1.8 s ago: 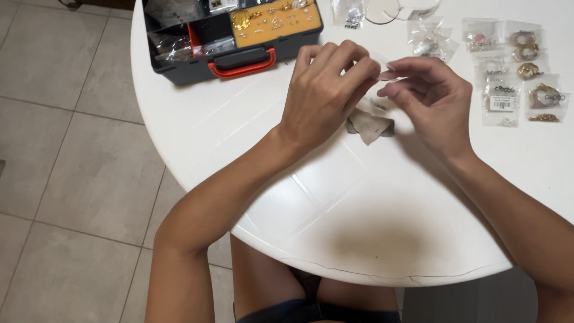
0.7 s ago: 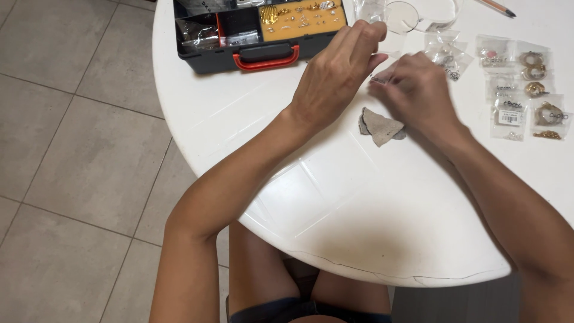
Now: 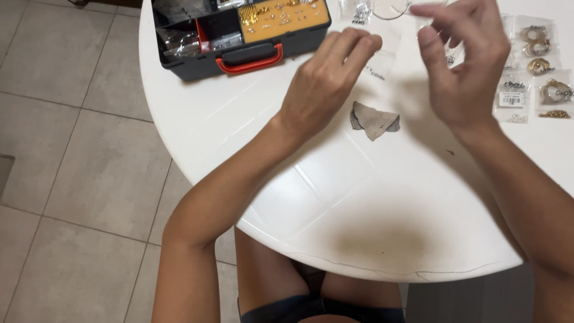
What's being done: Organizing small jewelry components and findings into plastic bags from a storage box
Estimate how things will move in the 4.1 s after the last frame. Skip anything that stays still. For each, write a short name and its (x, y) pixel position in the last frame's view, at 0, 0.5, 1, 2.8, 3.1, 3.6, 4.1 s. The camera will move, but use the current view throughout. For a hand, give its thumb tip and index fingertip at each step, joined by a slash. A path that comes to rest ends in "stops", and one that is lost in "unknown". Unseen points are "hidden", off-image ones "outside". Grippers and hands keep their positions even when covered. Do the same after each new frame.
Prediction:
small clear labeled plastic bag: (378, 61) (373, 55) (377, 69) (439, 63) stops
left hand: (357, 46)/(373, 42) (361, 51)/(376, 46) (368, 54)/(381, 52) (359, 33)/(354, 30) (373, 45)/(369, 43) (377, 81)/(379, 73) (351, 41)/(348, 39)
right hand: (417, 28)/(411, 15) (378, 58)/(396, 64) (370, 79)/(386, 62) (474, 42)/(466, 50) (461, 35)/(486, 32) (357, 12)/outside (361, 20)/outside

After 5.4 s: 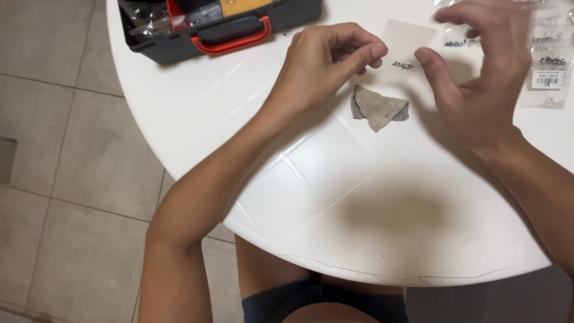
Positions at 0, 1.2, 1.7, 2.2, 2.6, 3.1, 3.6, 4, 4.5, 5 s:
grey polishing cloth: (378, 108) (378, 108) (378, 108) (378, 108) (378, 108) (378, 108) (378, 108) (367, 112) (424, 51) (419, 53)
small clear labeled plastic bag: (406, 49) (394, 64) (398, 50) (401, 47) (407, 43) (404, 34) (391, 53) (401, 48) stops
tiny silver jewelry piece: hidden hidden hidden (418, 55) (415, 47) (360, 76) hidden hidden hidden hidden
left hand: (384, 47)/(386, 57) (375, 50)/(380, 50) (377, 61)/(385, 36) (380, 52)/(385, 27) (386, 53)/(389, 26) (381, 36)/(383, 19) (362, 64)/(362, 60) (347, 75)/(354, 78) (364, 82)/(367, 76) (372, 90)/(374, 82)
right hand: (425, 43)/(444, 19) (402, 57)/(415, 53) unknown

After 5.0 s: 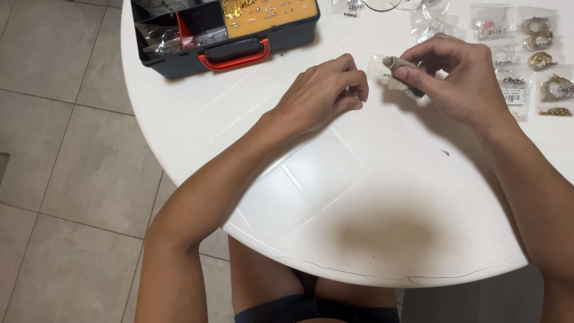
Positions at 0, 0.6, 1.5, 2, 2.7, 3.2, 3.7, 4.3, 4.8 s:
grey polishing cloth: (400, 73) (396, 73) (399, 68) (402, 77) (418, 55) (387, 75) (381, 90) (366, 127) (366, 127)
small clear labeled plastic bag: (380, 68) (380, 68) (380, 68) (380, 68) (380, 68) (380, 68) (380, 68) (380, 68) (397, 70)
tiny silver jewelry piece: hidden hidden hidden (389, 63) (390, 60) hidden hidden (350, 85) hidden
left hand: (359, 104)/(361, 98) (353, 100)/(358, 104) (353, 107)/(356, 110) (383, 70)/(375, 46) (381, 66)/(351, 55) (377, 68)/(374, 63) (376, 73)/(376, 69) (349, 82)/(340, 84) (387, 81)/(385, 49)
right hand: (395, 71)/(402, 63) (392, 73)/(396, 65) (395, 69)/(401, 61) (407, 73)/(410, 69) (418, 49)/(426, 31) (390, 71)/(393, 63) (375, 83)/(387, 82) (392, 90)/(401, 52) (404, 64)/(401, 62)

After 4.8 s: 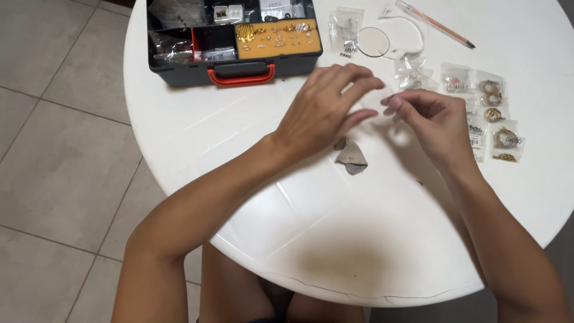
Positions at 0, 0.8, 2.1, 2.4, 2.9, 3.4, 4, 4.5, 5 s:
small clear labeled plastic bag: (384, 106) (373, 93) (345, 59) (353, 68) (369, 74) (381, 79) (379, 102) (382, 129) (379, 112)
tiny silver jewelry piece: hidden hidden hidden hidden hidden hidden hidden (380, 139) (361, 122)
left hand: (379, 113)/(378, 86) (378, 94)/(368, 82) (344, 54)/(343, 35) (356, 81)/(356, 47) (374, 92)/(366, 62) (376, 82)/(374, 62) (366, 71)/(379, 66) (376, 103)/(398, 109) (377, 108)/(382, 99)
right hand: (391, 101)/(387, 99) (386, 109)/(399, 100) (342, 109)/(348, 105) (377, 51)/(389, 47) (369, 50)/(374, 48) (378, 99)/(382, 93) (379, 111)/(384, 108) (391, 121)/(372, 130) (404, 96)/(395, 86)

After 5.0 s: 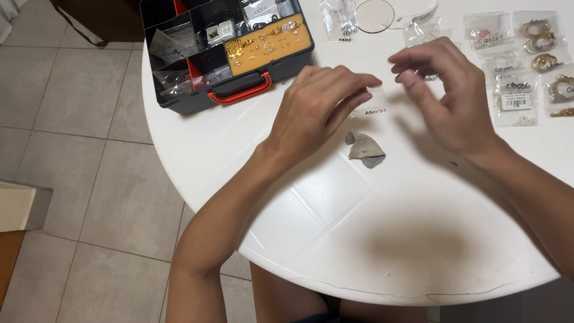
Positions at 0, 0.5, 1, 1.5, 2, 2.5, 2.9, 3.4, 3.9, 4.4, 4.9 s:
small clear labeled plastic bag: (370, 101) (378, 103) (412, 91) (443, 81) stops
small clear labeled plastic bag: hidden hidden hidden hidden (348, 20) (378, 80) (385, 86) (368, 90) (374, 113) (380, 97) (368, 100)
left hand: (370, 97)/(374, 85) (375, 95)/(371, 96) (331, 62)/(336, 66) (331, 62)/(337, 63) (356, 84)/(347, 90) (345, 65)/(355, 65) (362, 85)/(372, 84) (367, 88)/(362, 93) (360, 107)/(351, 88) (366, 105)/(360, 85) (360, 99)/(355, 79)
right hand: (402, 75)/(391, 65) (381, 90)/(390, 89) (497, 18)/(502, 19) (460, 43)/(475, 39) (348, 35)/(350, 10) (390, 75)/(400, 46) (395, 76)/(411, 56) (367, 103)/(383, 82) (386, 83)/(390, 82) (382, 87)/(392, 81) (368, 100)/(386, 94)

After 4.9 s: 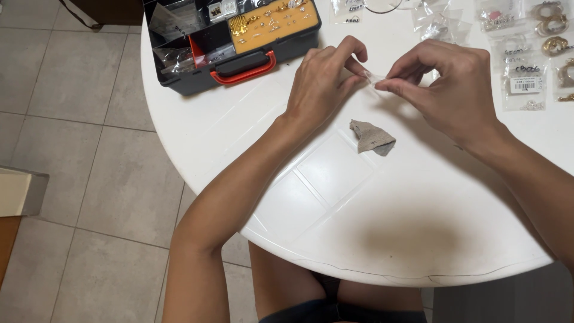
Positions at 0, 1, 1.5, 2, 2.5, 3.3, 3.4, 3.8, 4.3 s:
grey polishing cloth: (372, 137) (372, 137) (372, 137) (372, 137) (372, 137) (370, 139) (374, 140) (375, 116) (396, 73)
small clear labeled plastic bag: (374, 83) (378, 78) (387, 70) (383, 75) (397, 57) (396, 69) stops
left hand: (365, 83)/(360, 62) (364, 70)/(363, 51) (363, 80)/(363, 60) (370, 68)/(364, 56) (335, 49)/(334, 42) (300, 89)/(305, 90) (306, 93)/(305, 84) (348, 63)/(346, 60) (382, 79)/(384, 69)
right hand: (374, 84)/(393, 77) (387, 71)/(394, 74) (405, 63)/(402, 61) (400, 73)/(398, 74) (414, 55)/(402, 49) (375, 145)/(367, 130) (376, 144)/(369, 135) (379, 114)/(372, 105) (392, 83)/(403, 60)

